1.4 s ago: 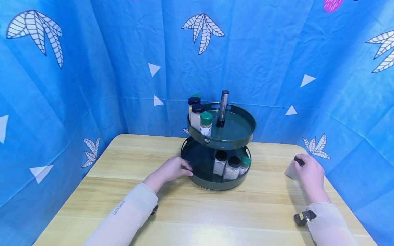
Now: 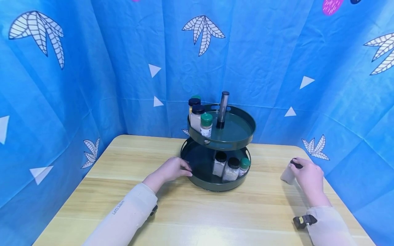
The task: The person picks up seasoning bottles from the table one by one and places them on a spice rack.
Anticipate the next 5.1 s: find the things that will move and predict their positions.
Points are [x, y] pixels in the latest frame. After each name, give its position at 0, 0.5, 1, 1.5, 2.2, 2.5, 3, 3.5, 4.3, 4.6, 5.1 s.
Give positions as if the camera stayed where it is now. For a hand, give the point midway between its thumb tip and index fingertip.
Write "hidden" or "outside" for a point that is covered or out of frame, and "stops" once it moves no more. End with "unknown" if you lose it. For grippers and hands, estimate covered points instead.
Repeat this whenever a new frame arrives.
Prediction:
black-capped seasoning bottle with pale contents: [291, 172] [287, 170] [282, 166] [276, 163] [269, 160] [266, 159] [262, 157] [258, 155] [253, 154] [252, 154] [249, 154]
right hand: [292, 162] [288, 161] [285, 158] [279, 155] [272, 151] [270, 150] [265, 149] [262, 148] [258, 147] [256, 147] [253, 148]

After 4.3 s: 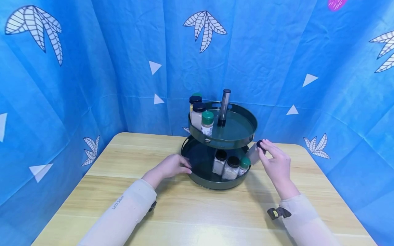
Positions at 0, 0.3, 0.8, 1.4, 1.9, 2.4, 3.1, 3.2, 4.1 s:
black-capped seasoning bottle with pale contents: [254, 152] [253, 153] [250, 152] [247, 152] [244, 153] stops
right hand: [259, 145] [257, 146] [254, 146] [249, 149] [246, 152] [244, 153] [245, 153] stops

